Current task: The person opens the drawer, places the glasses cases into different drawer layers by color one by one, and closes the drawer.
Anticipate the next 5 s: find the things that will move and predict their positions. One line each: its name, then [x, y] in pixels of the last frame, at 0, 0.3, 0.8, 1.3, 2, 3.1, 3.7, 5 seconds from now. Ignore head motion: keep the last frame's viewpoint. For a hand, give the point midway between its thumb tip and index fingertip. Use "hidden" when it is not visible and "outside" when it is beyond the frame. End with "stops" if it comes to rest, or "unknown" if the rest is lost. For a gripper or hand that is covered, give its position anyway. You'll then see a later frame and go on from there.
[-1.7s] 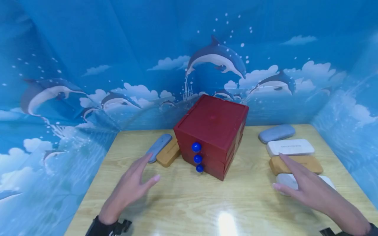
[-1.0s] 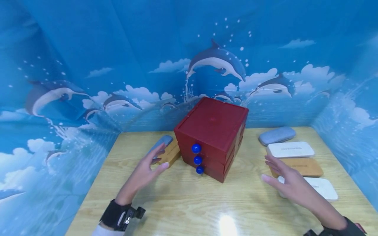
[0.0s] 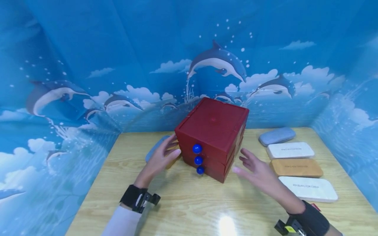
red drawer cabinet: [213, 133] [213, 133] [212, 134] [214, 134] [215, 134] [220, 135] [225, 135] [228, 131]
red drawer with blue knob: [200, 147] [200, 147] [200, 148] [203, 148] [208, 150] [217, 152] [224, 154] [230, 148]
left hand: [177, 142] [181, 139] [185, 139] [186, 139] [185, 135] [196, 137] [200, 141] [205, 138]
right hand: [238, 157] [233, 155] [227, 153] [230, 152] [234, 150] [244, 144] [248, 142] [251, 131]

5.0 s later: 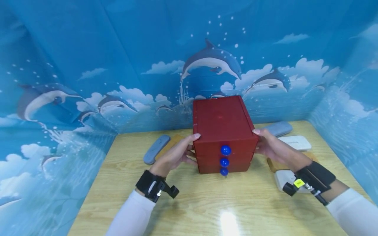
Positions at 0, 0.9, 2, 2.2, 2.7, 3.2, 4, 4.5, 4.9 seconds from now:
red drawer with blue knob: [226, 147] [225, 148] [226, 146] [225, 147] [226, 147] [226, 150] [228, 155] [229, 158] [230, 161]
right hand: [247, 129] [247, 131] [225, 153] [222, 150] [223, 151] [223, 156] [226, 169] [227, 175] [228, 183]

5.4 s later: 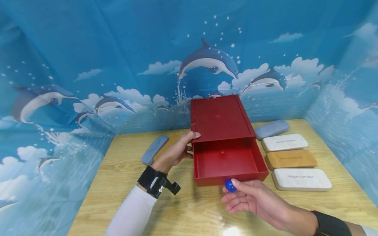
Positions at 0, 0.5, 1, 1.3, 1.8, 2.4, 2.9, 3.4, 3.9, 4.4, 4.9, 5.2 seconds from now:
red drawer with blue knob: [229, 163] [229, 165] [230, 167] [230, 168] stops
right hand: [228, 188] [229, 191] [230, 195] [230, 196] [232, 200] [232, 203] [231, 206] [233, 216] [243, 208] [265, 190] [280, 182] [285, 181]

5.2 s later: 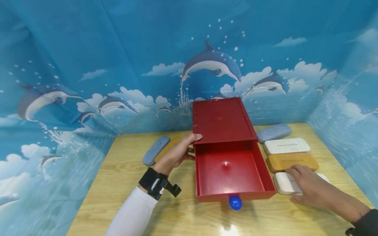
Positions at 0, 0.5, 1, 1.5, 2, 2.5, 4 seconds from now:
white glasses case: [304, 184] [304, 184] [304, 184] [304, 183] [305, 183] [305, 172] [279, 143]
right hand: [286, 184] [287, 184] [286, 184] [287, 184] [287, 184] [287, 174] [262, 144]

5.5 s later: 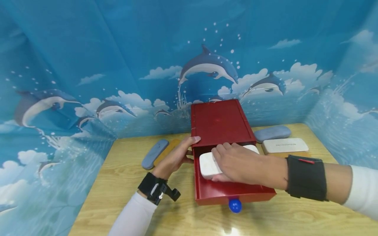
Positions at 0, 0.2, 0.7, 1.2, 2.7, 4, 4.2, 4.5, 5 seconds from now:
right hand: [212, 165] [212, 165] [211, 163] [210, 162] [236, 157] [274, 135] [276, 136] [280, 137] [279, 143]

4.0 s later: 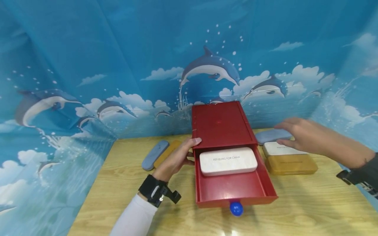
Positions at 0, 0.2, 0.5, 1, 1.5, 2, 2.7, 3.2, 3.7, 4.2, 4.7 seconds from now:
right hand: [275, 137] [278, 138] [281, 140] [281, 145] [280, 147] [279, 149] [281, 148] [282, 146] [282, 146] [280, 146] [276, 149]

